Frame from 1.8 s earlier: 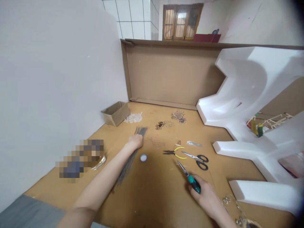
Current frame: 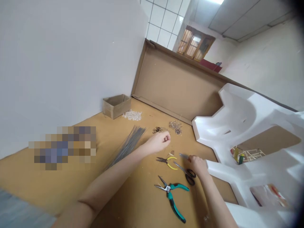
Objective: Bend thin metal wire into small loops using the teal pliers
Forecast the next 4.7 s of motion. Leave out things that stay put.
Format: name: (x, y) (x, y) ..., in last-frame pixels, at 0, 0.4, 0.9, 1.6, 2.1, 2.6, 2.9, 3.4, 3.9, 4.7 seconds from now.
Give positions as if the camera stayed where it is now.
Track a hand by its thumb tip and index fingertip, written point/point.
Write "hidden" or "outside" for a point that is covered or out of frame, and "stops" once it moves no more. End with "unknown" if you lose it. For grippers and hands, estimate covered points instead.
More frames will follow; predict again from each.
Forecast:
long thin metal wire: hidden hidden hidden hidden (170, 138) (171, 131) (175, 131) (185, 139) (182, 147) (188, 149)
short silver wire piece: hidden hidden hidden hidden (180, 150) (169, 163) (171, 163) (175, 163) (175, 163) (180, 163)
left hand: (170, 142)/(170, 142) (170, 143)/(170, 143) (169, 144)/(170, 144) (168, 146)/(168, 146) (168, 143)/(168, 143) (171, 141)/(170, 141) (175, 142)/(173, 141) (182, 150)/(182, 149) (179, 156)/(180, 153) (184, 161)/(183, 161)
right hand: (193, 161)/(191, 162) (189, 159)/(189, 160) (189, 160)/(188, 160) (186, 158)/(186, 159) (179, 156)/(179, 156) (169, 171)/(168, 169) (170, 172)/(168, 170) (173, 168)/(172, 169) (173, 168)/(172, 168) (176, 168)/(174, 169)

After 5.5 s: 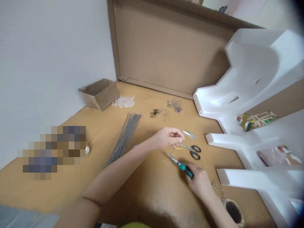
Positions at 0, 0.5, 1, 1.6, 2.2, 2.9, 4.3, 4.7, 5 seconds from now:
teal pliers: (183, 167) (193, 158) (192, 157) (191, 158) (191, 158) (179, 166) (183, 167) (180, 176) (179, 177)
long thin metal wire: (187, 131) (189, 135) (193, 142) (191, 145) (191, 147) (185, 146) (182, 154) (184, 142) (182, 142)
left hand: (184, 141)/(183, 140) (184, 144)/(184, 145) (186, 150)/(186, 151) (184, 152)/(187, 154) (184, 153)/(184, 155) (173, 162)/(171, 163) (171, 159)/(170, 159) (182, 150)/(177, 151) (184, 152)/(179, 152)
right hand: (188, 174)/(182, 164) (193, 170)/(187, 158) (193, 169)/(185, 157) (193, 168)/(185, 160) (191, 168)/(186, 163) (181, 174)/(178, 171) (186, 176)/(183, 172) (186, 185)/(183, 181) (185, 185)/(182, 180)

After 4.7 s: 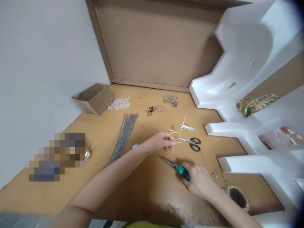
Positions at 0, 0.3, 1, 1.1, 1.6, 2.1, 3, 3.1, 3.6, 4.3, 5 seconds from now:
teal pliers: (180, 169) (179, 169) (180, 164) (180, 164) (180, 164) (180, 164) (188, 158) (187, 158) (187, 154) stops
long thin metal wire: (180, 135) (178, 135) (177, 130) (177, 130) (178, 132) (180, 130) (175, 130) (175, 132) (180, 146) stops
left hand: (178, 143)/(174, 145) (181, 145)/(176, 146) (178, 141)/(177, 142) (178, 141)/(178, 142) (175, 140)/(174, 140) (178, 141)/(177, 141) (171, 139)/(171, 139) (172, 140)/(171, 140) (176, 152)/(179, 152) stops
right hand: (186, 176)/(184, 173) (186, 177)/(183, 172) (177, 156)/(175, 150) (174, 151)/(172, 149) (171, 144)/(169, 148) (175, 157)/(173, 151) (188, 171)/(181, 159) (187, 169)/(179, 157) (188, 164)/(179, 154) (186, 164)/(181, 160) (187, 165)/(182, 161)

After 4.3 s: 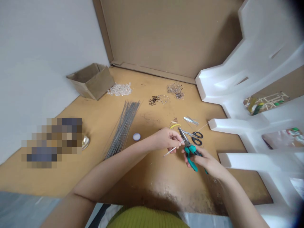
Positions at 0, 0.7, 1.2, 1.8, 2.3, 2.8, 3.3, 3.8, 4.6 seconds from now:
teal pliers: (190, 149) (189, 150) (189, 150) (189, 150) (188, 147) (193, 146) (182, 162) (181, 163) (194, 168)
long thin metal wire: (186, 140) (185, 141) (185, 141) (187, 141) (186, 140) (184, 140) (180, 139) (183, 141) (174, 131)
left hand: (180, 145)/(184, 145) (180, 146)/(183, 146) (180, 147)/(183, 147) (180, 148)/(182, 148) (180, 146)/(179, 146) (182, 144)/(180, 146) (182, 141)/(180, 141) (184, 145)/(182, 145) (176, 135)/(176, 135)
right hand: (191, 159)/(185, 154) (190, 159)/(185, 155) (190, 159)/(185, 155) (186, 154)/(186, 154) (183, 150)/(185, 152) (191, 148)/(192, 148) (183, 164)/(183, 165) (182, 166)/(182, 165) (194, 172)/(192, 163)

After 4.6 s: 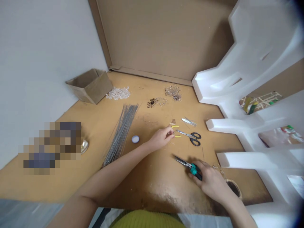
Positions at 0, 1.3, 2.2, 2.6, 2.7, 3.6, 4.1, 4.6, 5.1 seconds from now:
teal pliers: (192, 168) (195, 150) (205, 148) (200, 152) (199, 151) (193, 152) stops
long thin metal wire: (172, 132) (184, 149) (174, 135) (181, 140) (181, 141) (180, 152) stops
left hand: (174, 136)/(174, 136) (184, 151)/(186, 156) (174, 136)/(176, 139) (181, 143)/(183, 145) (183, 147)/(185, 148) (182, 154)/(190, 154) stops
right hand: (193, 172)/(191, 163) (191, 154)/(191, 154) (199, 151)/(200, 147) (197, 155)/(195, 152) (195, 155)/(193, 152) (191, 155)/(193, 162) (189, 156)/(191, 162) stops

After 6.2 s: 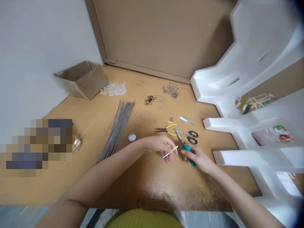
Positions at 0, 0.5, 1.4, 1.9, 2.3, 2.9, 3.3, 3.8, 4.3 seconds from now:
teal pliers: (187, 149) (177, 155) (174, 154) stops
long thin metal wire: (171, 152) (180, 121) hidden hidden hidden hidden hidden hidden hidden
bunch of short silver wires: (187, 120) (187, 120) (191, 122) (192, 121) (196, 122) (194, 129) (194, 133) (200, 133) (200, 132)
left hand: (174, 154)/(178, 156) (182, 125)/(180, 127) (187, 124)/(190, 119) (188, 120)/(188, 122) (190, 124)/(192, 124) (192, 132)/(193, 131) (194, 134)/(193, 133) (197, 123)/(198, 125) (202, 125)/(200, 127)
right hand: (183, 150)/(185, 155) (177, 159)/(179, 149) (181, 157)/(182, 145) (185, 155)/(185, 144) (197, 144)/(196, 138) (192, 134)/(192, 126) (192, 132)/(190, 135) (198, 131)/(193, 132) (199, 133)/(193, 135)

